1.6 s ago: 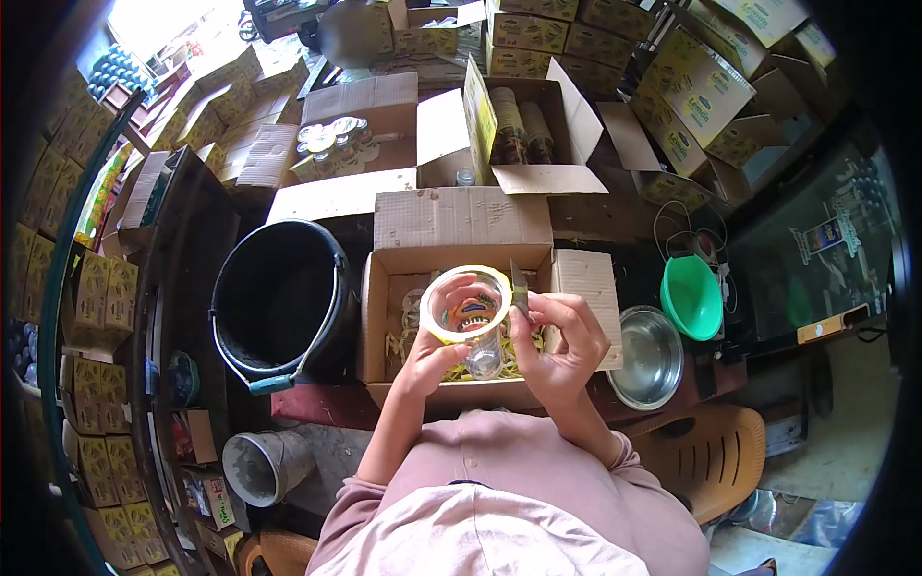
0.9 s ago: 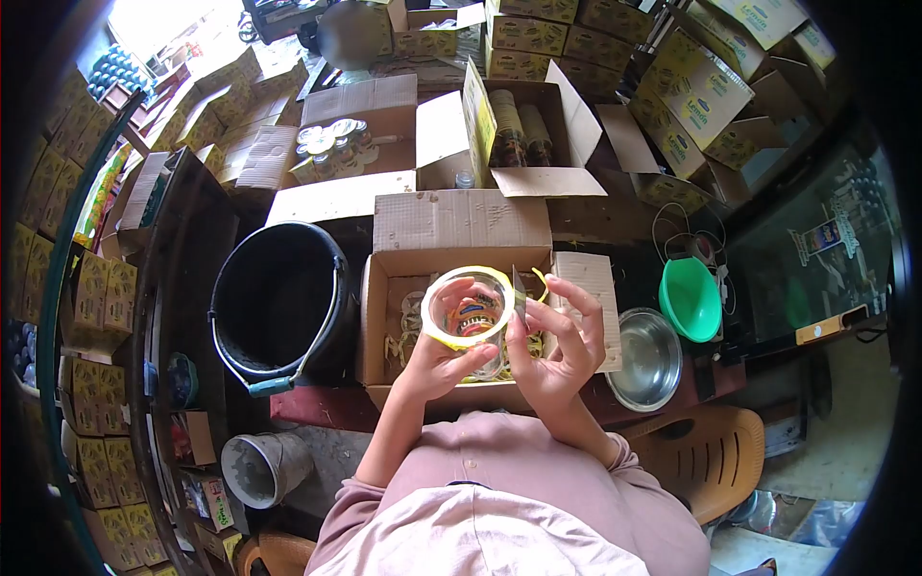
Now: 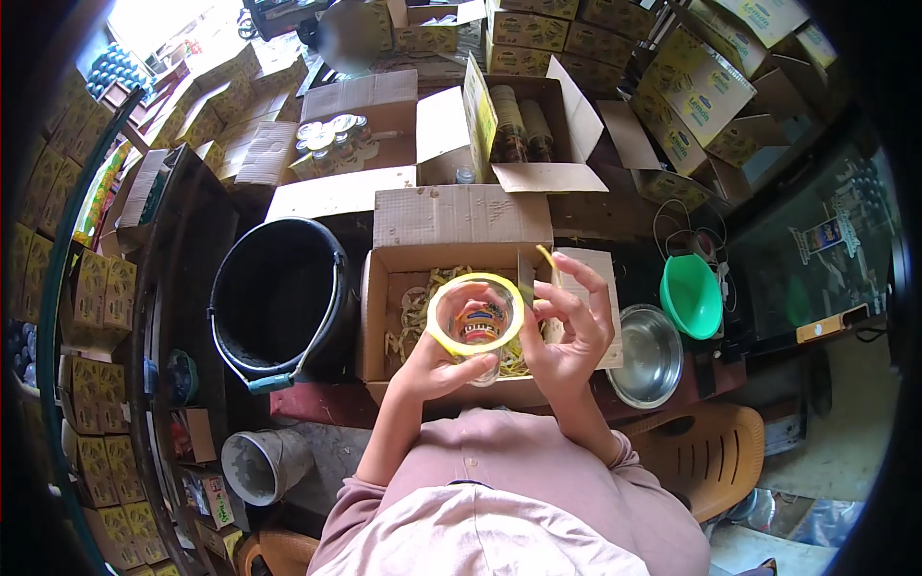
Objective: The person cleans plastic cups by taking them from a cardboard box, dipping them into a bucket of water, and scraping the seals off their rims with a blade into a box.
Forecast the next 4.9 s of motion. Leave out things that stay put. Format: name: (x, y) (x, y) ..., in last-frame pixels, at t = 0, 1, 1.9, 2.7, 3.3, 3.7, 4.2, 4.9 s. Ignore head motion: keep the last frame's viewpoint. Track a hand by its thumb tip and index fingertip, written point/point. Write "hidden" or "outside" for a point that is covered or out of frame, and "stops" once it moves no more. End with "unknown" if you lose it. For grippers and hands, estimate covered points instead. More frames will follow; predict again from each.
flat metal blade: (524, 279) (518, 293) (532, 287) (521, 298) (529, 277) (529, 301) (532, 297) (537, 294)
left hand: (496, 361)/(480, 287) (487, 368)/(478, 293) (489, 361)/(478, 292) (496, 342)/(469, 275) (496, 350)/(473, 284) (494, 342)/(464, 276) (498, 341)/(454, 286) (497, 349)/(462, 286)
right hand: (525, 307)/(534, 288) (523, 318)/(531, 297) (527, 310)/(543, 295) (518, 318)/(530, 304) (526, 304)/(537, 288) (520, 326)/(539, 319) (521, 319)/(536, 311) (527, 320)/(542, 312)

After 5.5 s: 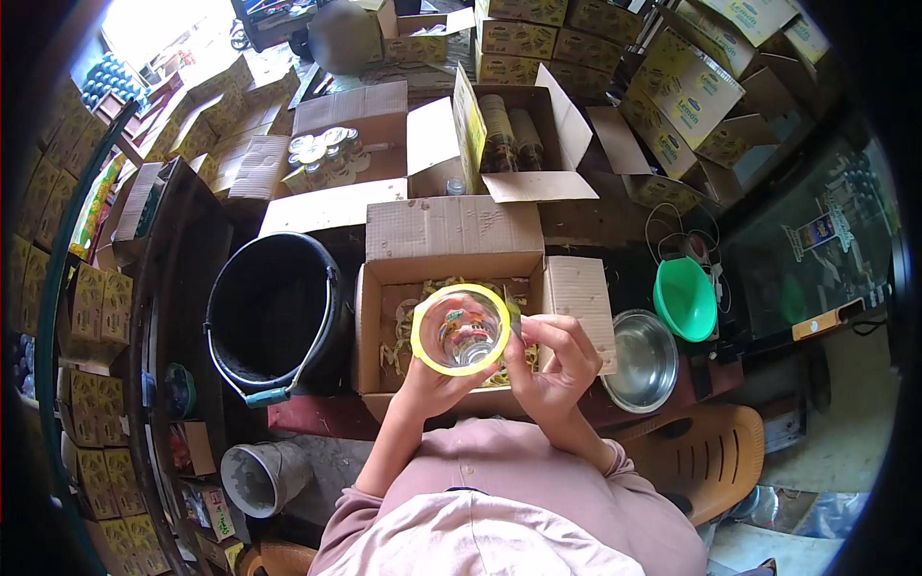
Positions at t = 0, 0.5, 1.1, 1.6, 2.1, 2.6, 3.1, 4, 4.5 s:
clear plastic cup with yellow rim: (462, 331) (461, 327) (467, 334) (465, 324) (470, 332) (465, 332) (458, 339) (443, 321) (464, 338)
flat metal blade: (513, 315) (510, 316) (517, 294) (509, 303) (510, 299) (512, 320) (518, 325) (506, 322) (507, 305)
left hand: (496, 371)/(458, 298) (491, 362)/(458, 293) (500, 375)/(471, 304) (493, 355)/(468, 291) (492, 371)/(478, 302) (484, 369)/(468, 301) (442, 349)/(448, 288) (464, 360)/(438, 284) (479, 377)/(453, 305)
right hand: (511, 334)/(523, 325) (509, 339)/(522, 324) (514, 325)/(524, 310) (510, 327)/(518, 314) (517, 316)/(521, 304) (517, 337)/(525, 330) (514, 344)/(525, 329) (508, 334)/(514, 322) (509, 327)/(516, 316)

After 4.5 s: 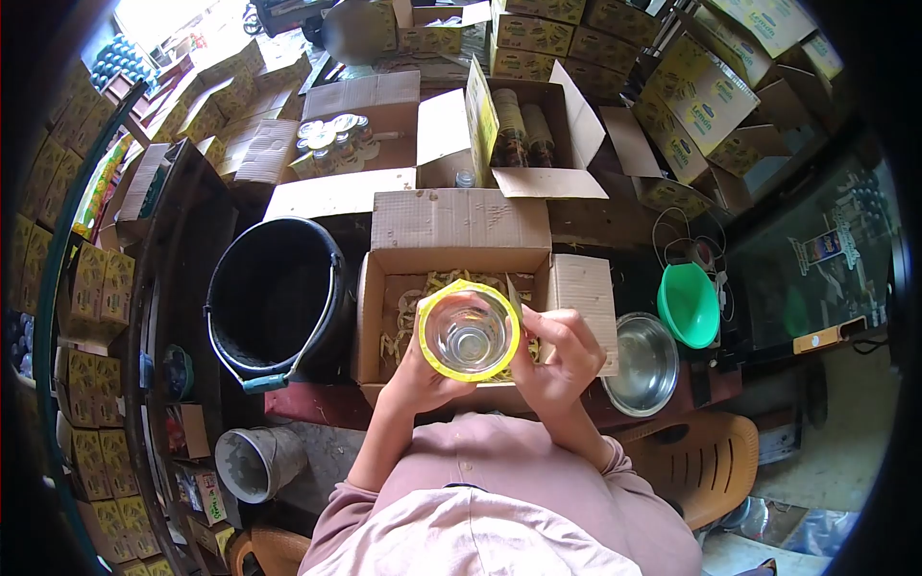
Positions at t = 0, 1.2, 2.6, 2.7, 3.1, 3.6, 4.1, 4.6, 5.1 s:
flat metal blade: (514, 301) (521, 308) (520, 319) (519, 327) (517, 325) (518, 312) (520, 316) (515, 311) (516, 303)
left hand: (481, 373)/(459, 298) (485, 379)/(472, 302) (490, 383)/(471, 303) (494, 382)/(473, 303) (497, 376)/(471, 302) (498, 383)/(474, 307) (495, 361)/(469, 292) (490, 363)/(467, 295) (487, 375)/(487, 310)
right hand: (515, 323)/(524, 314) (520, 330)/(529, 321) (523, 341)/(531, 334) (521, 341)/(529, 336) (519, 347)/(527, 342) (520, 335)/(526, 323) (524, 335)/(530, 327) (520, 329)/(528, 325) (523, 328)/(528, 315)

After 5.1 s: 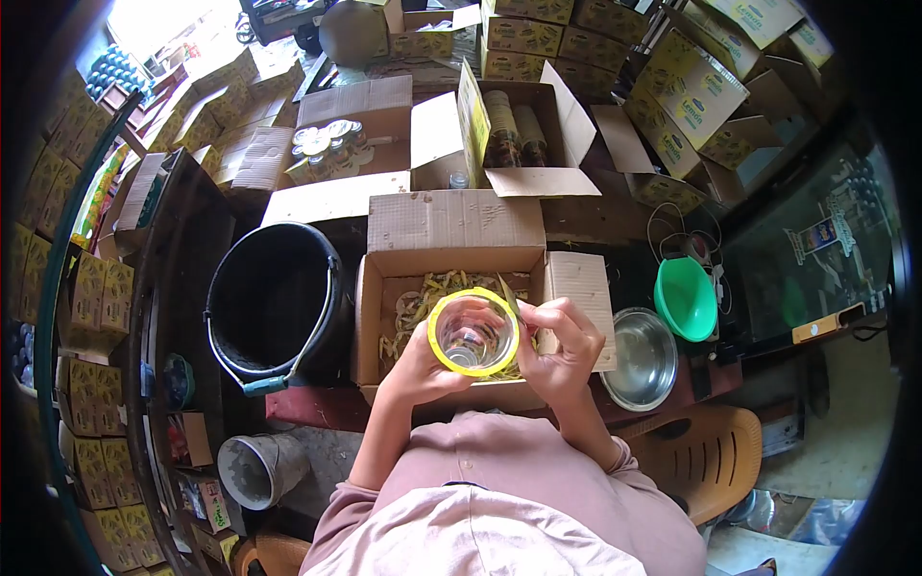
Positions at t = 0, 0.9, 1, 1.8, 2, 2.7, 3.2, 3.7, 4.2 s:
flat metal blade: (509, 297) (514, 314) (516, 310) (524, 307) (518, 315) (519, 301) (520, 314) (517, 304) (522, 306)
left hand: (483, 369)/(481, 305) (475, 370)/(474, 300) (478, 374)/(479, 305) (479, 355)/(469, 285) (485, 357)/(470, 285) (490, 365)/(477, 301) (485, 362)/(470, 295) (487, 374)/(481, 311) (488, 382)/(486, 314)
right hand: (517, 321)/(521, 308) (514, 332)/(519, 323) (515, 331)/(520, 323) (519, 325)/(531, 322) (515, 330)/(524, 324) (519, 326)/(524, 313) (517, 332)/(527, 325) stops

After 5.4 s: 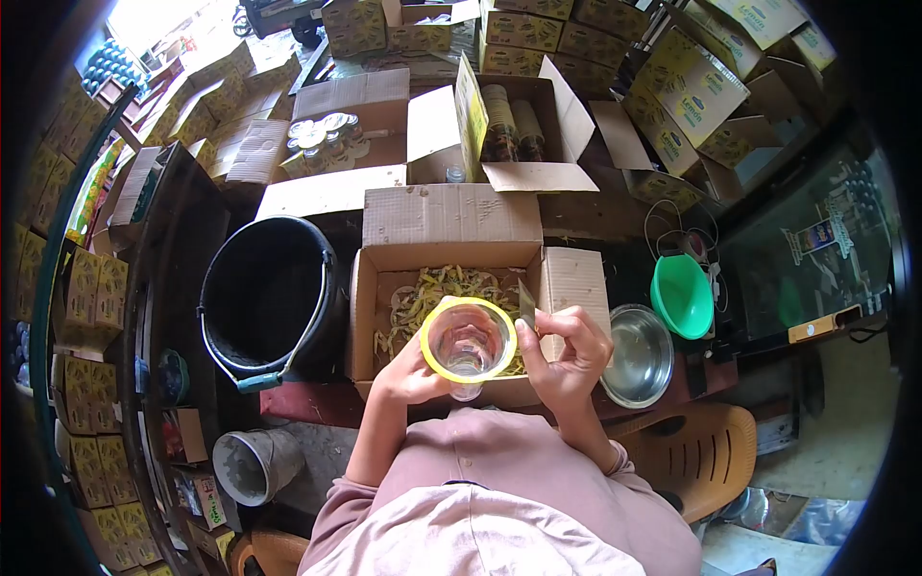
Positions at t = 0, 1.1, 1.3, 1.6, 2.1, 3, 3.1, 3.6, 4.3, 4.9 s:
clear plastic cup with yellow rim: (468, 344) (412, 301) (370, 291) (306, 285) (391, 346) (431, 351) (434, 354) (435, 344) (444, 353) (296, 317)
flat metal blade: (527, 305) (511, 313) (502, 301) (505, 307) (464, 301) (462, 306) (463, 306) (481, 312) (478, 307) (512, 299)
left hand: (472, 382)/(481, 311) (446, 326)/(401, 265) (412, 306)/(350, 258) (347, 286)/(287, 262) (393, 392)/(368, 300) (449, 400)/(426, 305) (445, 406)/(432, 305) (436, 397)/(435, 302) (439, 400)/(455, 318) (276, 329)/(278, 278)
right hand: (525, 326)/(534, 315) (514, 321)/(510, 310) (518, 322)/(513, 311) (517, 318)/(511, 308) (462, 319)/(470, 304) (471, 322)/(471, 309) (473, 320)/(473, 307) (485, 325)/(488, 316) (484, 323)/(484, 308) (509, 315)/(518, 296)

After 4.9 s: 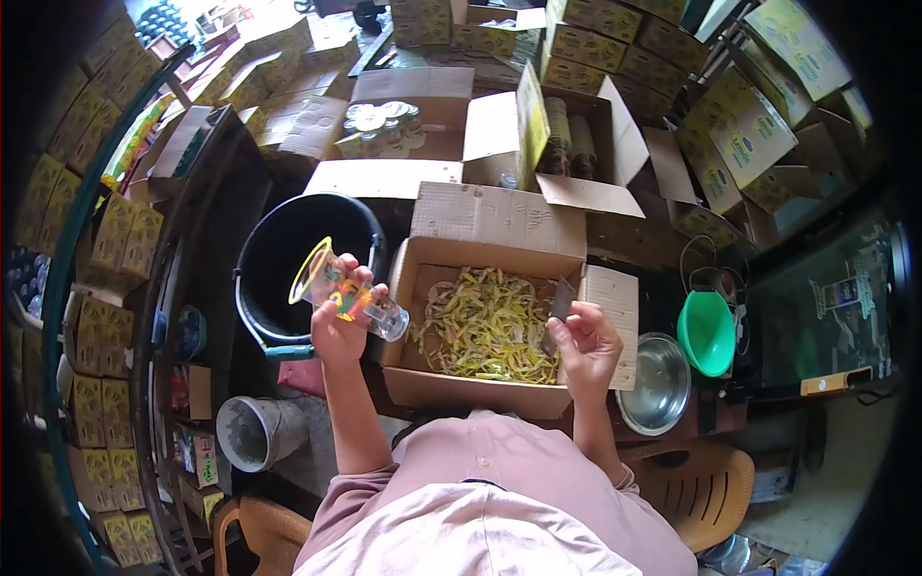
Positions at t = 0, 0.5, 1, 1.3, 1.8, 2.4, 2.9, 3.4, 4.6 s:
clear plastic cup with yellow rim: (347, 294) (309, 258) (300, 259) (306, 266) (297, 270) (261, 260) (292, 243) (519, 154) (483, 152)
flat metal blade: (559, 310) (563, 358) (586, 394) (653, 384) (640, 381) (660, 390) (655, 395) (658, 391) (681, 361)
left hand: (326, 303)/(334, 253) (284, 259)/(301, 238) (285, 265)/(304, 241) (287, 272)/(304, 246) (280, 277)/(297, 251) (244, 258)/(264, 241) (300, 266)/(264, 239) (509, 162)/(505, 137) (495, 140)/(486, 143)
right hand: (553, 324)/(566, 307) (559, 368)/(572, 353) (579, 400)/(592, 388) (650, 383)/(664, 380) (634, 382)/(640, 374) (660, 398)/(675, 367) (655, 401)/(670, 371) (654, 398)/(673, 375) (678, 361)/(693, 354)

